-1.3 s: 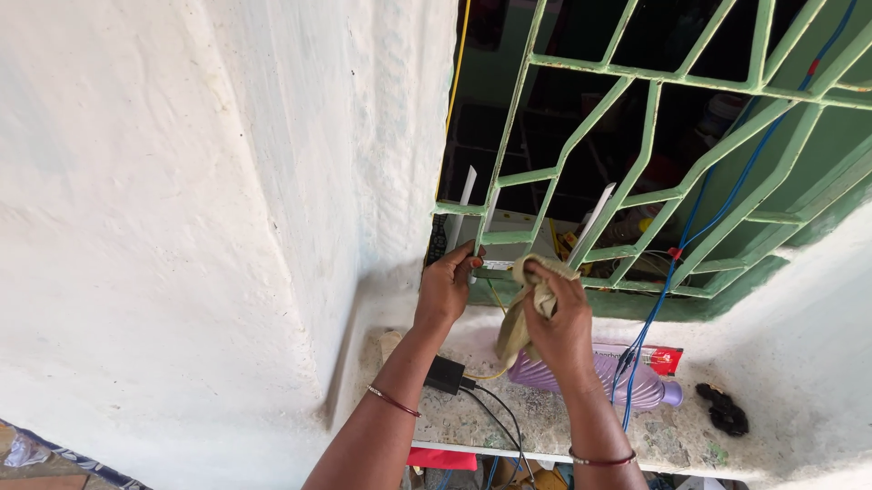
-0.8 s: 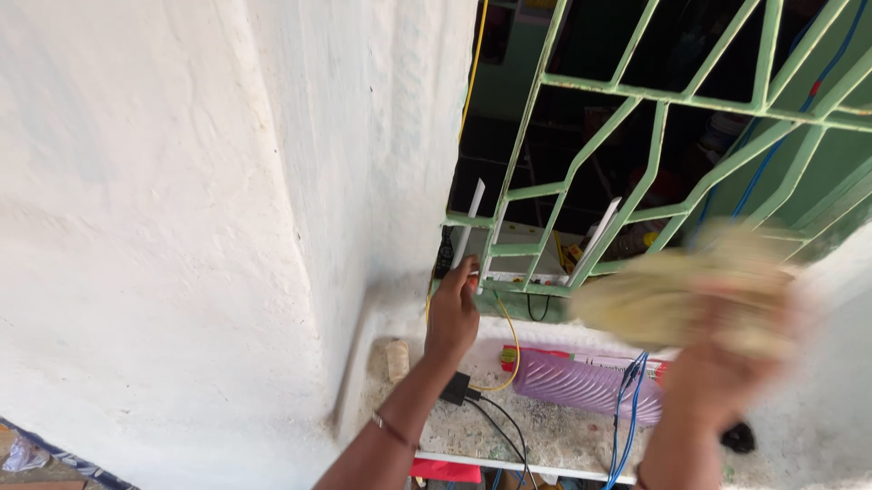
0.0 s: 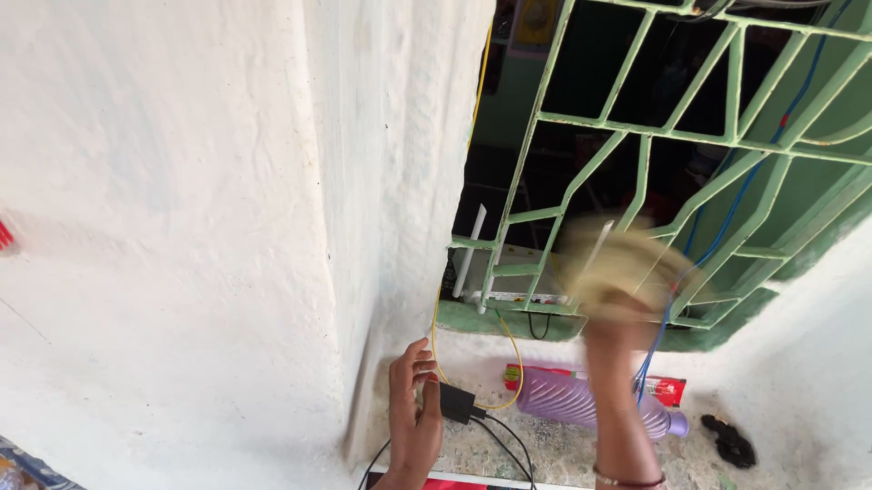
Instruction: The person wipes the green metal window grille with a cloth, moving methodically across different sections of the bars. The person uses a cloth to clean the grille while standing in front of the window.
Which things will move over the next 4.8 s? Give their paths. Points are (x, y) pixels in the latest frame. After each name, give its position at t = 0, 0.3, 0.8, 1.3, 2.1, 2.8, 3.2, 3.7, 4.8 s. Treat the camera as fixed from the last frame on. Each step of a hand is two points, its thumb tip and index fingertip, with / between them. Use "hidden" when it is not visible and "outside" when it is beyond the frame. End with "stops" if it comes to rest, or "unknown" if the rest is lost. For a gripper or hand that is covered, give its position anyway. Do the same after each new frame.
olive-yellow cleaning cloth: (623, 269) (581, 324) (471, 396) (595, 175) (587, 337) (712, 339) outside (829, 374) (600, 299)
left hand: (431, 383)/(426, 343) (432, 384)/(427, 352) (445, 392)/(442, 368) (476, 402)/(477, 381) (523, 274)/(505, 223) (524, 170)/(517, 148) (522, 165)/(512, 144) stops
right hand: (563, 316)/(570, 296) (616, 325)/(630, 308) (481, 351)/(472, 338) (597, 274)/(586, 256) (619, 346)/(612, 322) (728, 353)/(723, 339) outside outside (627, 351)/(612, 347)

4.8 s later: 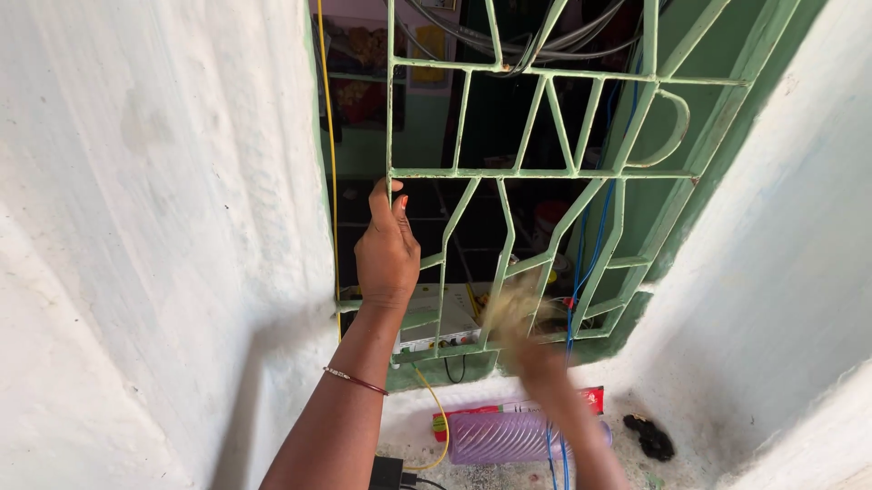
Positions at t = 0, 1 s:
olive-yellow cleaning cloth: (515, 310) (710, 267)
left hand: (403, 205)/(390, 186) (418, 226)/(417, 230)
right hand: (545, 354)/(533, 353) (642, 285)/(675, 257)

